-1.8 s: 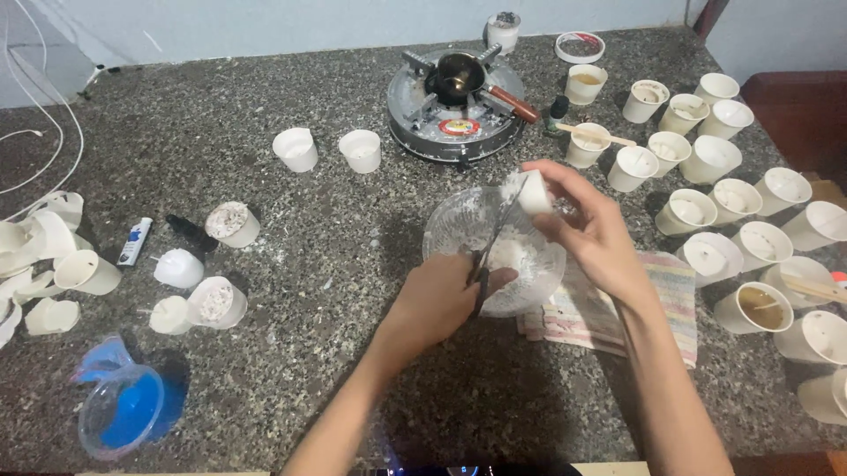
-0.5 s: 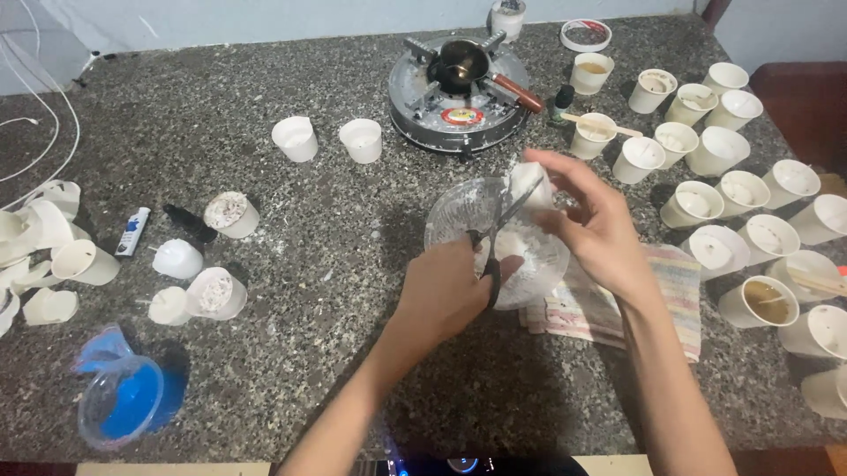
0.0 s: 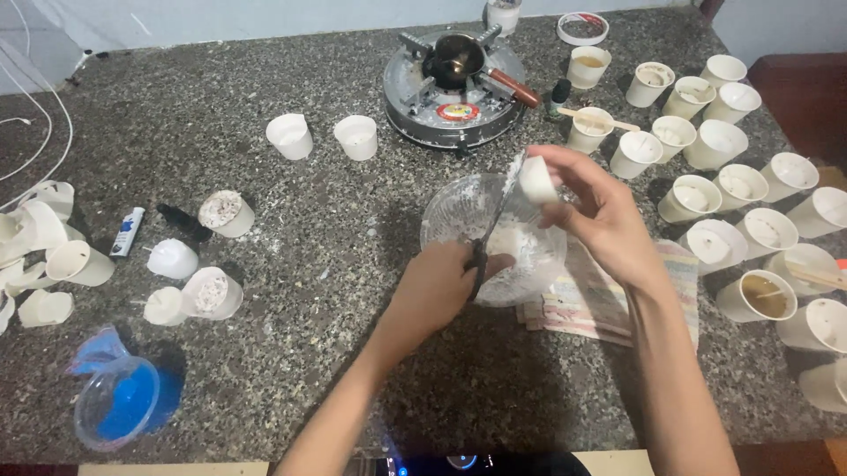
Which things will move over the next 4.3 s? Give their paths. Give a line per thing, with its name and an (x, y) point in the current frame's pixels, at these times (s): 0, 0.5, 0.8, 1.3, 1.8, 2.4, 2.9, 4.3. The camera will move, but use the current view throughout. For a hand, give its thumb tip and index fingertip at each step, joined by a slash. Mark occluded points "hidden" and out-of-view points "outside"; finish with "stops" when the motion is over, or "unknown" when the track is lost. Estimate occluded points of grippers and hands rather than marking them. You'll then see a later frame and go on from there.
small white wax candle: (537, 180) (551, 169) (543, 174) (544, 176) (545, 175) (551, 177) (543, 176) (556, 179)
left hand: (492, 261)/(479, 266) (520, 254)/(481, 257) (515, 258)/(481, 250) (515, 258)/(481, 268) (527, 257)/(483, 296) (521, 262)/(487, 305) (508, 268)/(481, 284) (522, 267)/(491, 283)
right hand: (538, 206)/(535, 152) (546, 192)/(557, 150) (526, 203)/(554, 141) (534, 194)/(553, 149) (534, 190)/(556, 149) (546, 196)/(571, 155) (523, 203)/(563, 153) (550, 202)/(567, 159)

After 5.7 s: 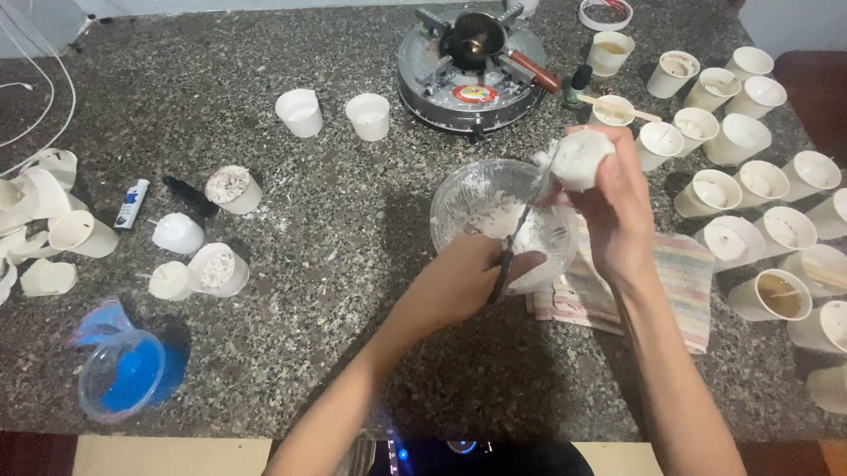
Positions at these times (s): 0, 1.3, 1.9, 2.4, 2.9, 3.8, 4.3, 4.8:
black-handled scissors: (519, 225) (504, 206) (512, 216) (506, 217) (505, 212) (509, 215) (515, 222) (514, 221)
small white wax candle: (581, 159) (572, 138) (559, 172) (559, 159) (544, 161) (548, 164) (571, 161) (561, 163)
left hand: (543, 250)/(502, 290) (500, 242)/(478, 262) (523, 254)/(495, 242) (541, 234)/(501, 272) (521, 247)/(497, 260) (524, 250)/(500, 267) (541, 247)/(525, 287) (527, 253)/(504, 277)
right hand: (614, 155)/(575, 129) (606, 121)/(566, 110) (563, 171)/(559, 149) (571, 151)/(555, 130) (545, 160)/(546, 136) (538, 174)/(562, 143) (582, 157)/(571, 132) (547, 179)/(574, 143)

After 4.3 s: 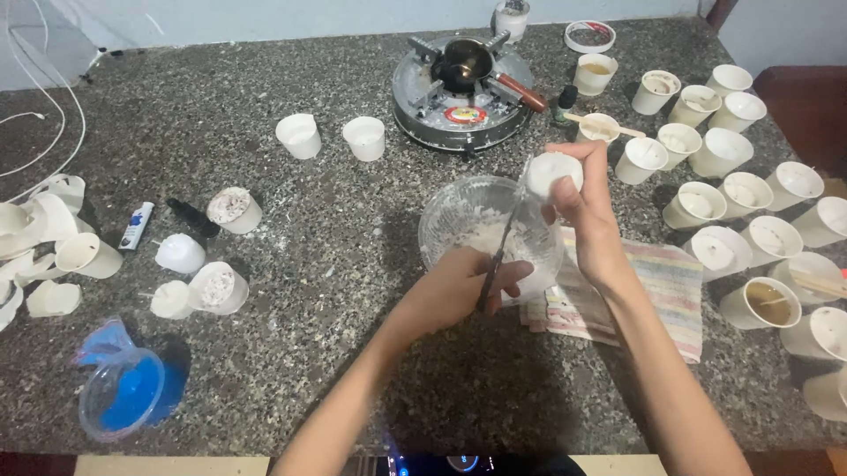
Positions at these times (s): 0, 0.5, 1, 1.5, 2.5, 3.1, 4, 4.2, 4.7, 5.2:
black-handled scissors: (504, 235) (504, 235) (507, 238) (503, 233) (502, 229) (507, 226) (505, 231) (507, 235) (503, 236) (489, 224)
small white wax candle: (553, 176) (544, 178) (560, 174) (546, 176) (558, 174) (549, 177) (544, 176) (551, 177) (554, 166) (521, 164)
left hand: (529, 259)/(516, 299) (516, 265)/(495, 289) (530, 266)/(510, 306) (518, 264)/(493, 282) (528, 250)/(482, 289) (509, 271)/(488, 261) (516, 260)/(489, 280) (522, 259)/(490, 290) (528, 255)/(505, 304) (510, 249)/(492, 270)
right hand: (561, 172)/(553, 149) (531, 194)/(556, 159) (567, 171)/(561, 149) (536, 189)/(563, 150) (599, 160)/(551, 147) (582, 172)/(546, 170) (558, 173)/(543, 168) (559, 172)/(556, 158) (585, 151)/(544, 150) (512, 167)/(541, 145)

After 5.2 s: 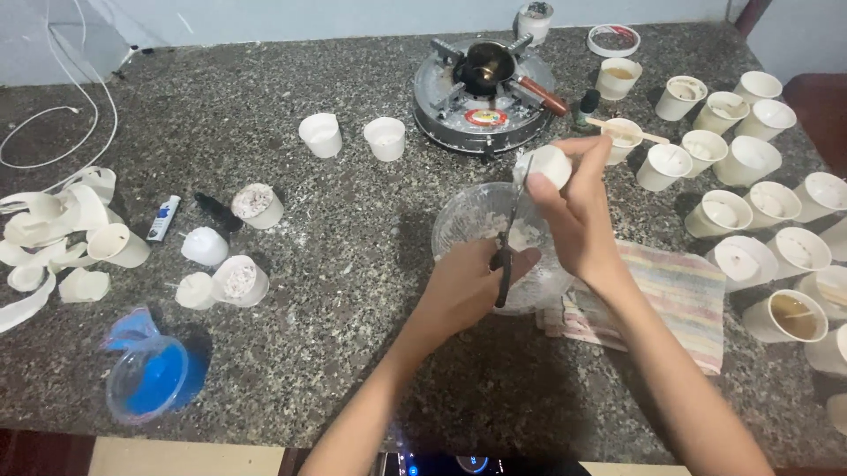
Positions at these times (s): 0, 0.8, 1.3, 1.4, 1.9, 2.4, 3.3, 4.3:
black-handled scissors: (510, 227) (522, 239) (523, 240) (524, 239) (519, 233) (517, 236) (516, 238) (521, 242)
small white wax candle: (544, 169) (569, 174) (567, 183) (569, 182) (567, 178) (556, 181) (551, 183) (577, 170)
left hand: (529, 253)/(510, 273) (549, 258)/(537, 301) (551, 254)/(508, 290) (552, 259)/(508, 299) (547, 258)/(504, 292) (514, 275)/(500, 265) (547, 261)/(515, 285) (543, 258)/(524, 301)
right hand: (535, 172)/(565, 151) (592, 160)/(576, 154) (593, 164)/(569, 155) (594, 163)/(568, 157) (625, 150)/(547, 167) (582, 160)/(566, 168) (537, 187)/(568, 162) (593, 160)/(589, 156)

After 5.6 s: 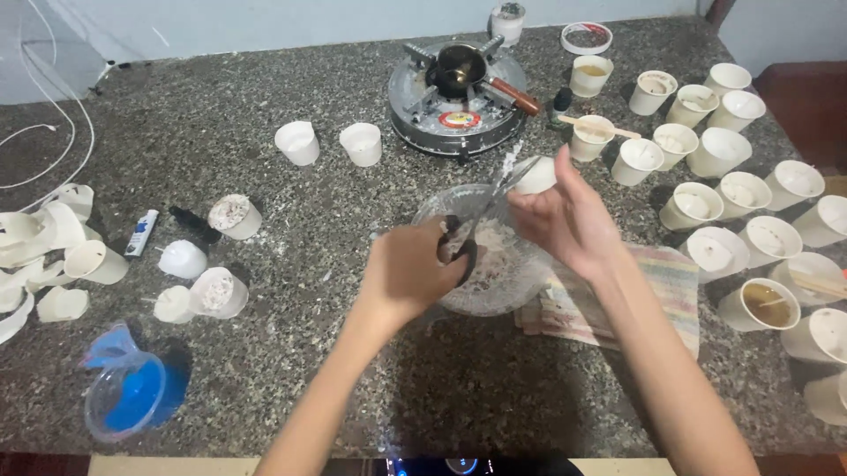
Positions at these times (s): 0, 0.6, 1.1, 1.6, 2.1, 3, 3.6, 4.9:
left hand: (474, 258)/(447, 255) (472, 262)/(448, 236) (458, 254)/(447, 246) (469, 267)/(456, 263) (465, 264)/(453, 243) (466, 260)/(462, 245) (475, 262)/(461, 269) (459, 258)/(454, 248)
right hand: (568, 140)/(496, 188) (564, 151)/(519, 197) (564, 151)/(521, 196) (549, 160)/(520, 182) (552, 160)/(534, 165) (557, 168)/(558, 153) (497, 194)/(556, 154) (503, 193)/(552, 161)

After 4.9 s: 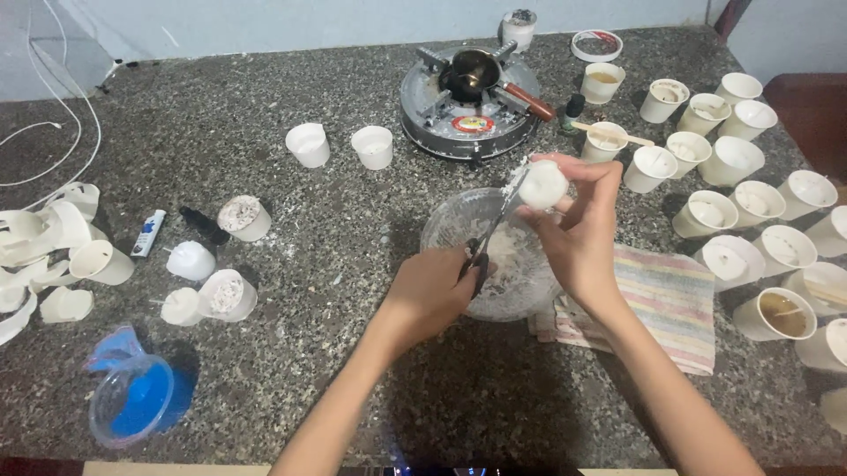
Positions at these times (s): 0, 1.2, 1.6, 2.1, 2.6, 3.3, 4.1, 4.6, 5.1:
left hand: (474, 265)/(467, 255) (480, 258)/(465, 271) (473, 261)/(462, 287) (474, 259)/(462, 283) (477, 263)/(463, 285) (476, 266)/(465, 287) (476, 266)/(470, 277) stops
right hand: (521, 201)/(571, 170) (523, 212)/(550, 170) (529, 207)/(551, 160) (527, 212)/(539, 161) (556, 183)/(544, 156) (563, 184)/(556, 162) (576, 175)/(538, 169) (583, 176)/(540, 171) (570, 178)/(546, 186)

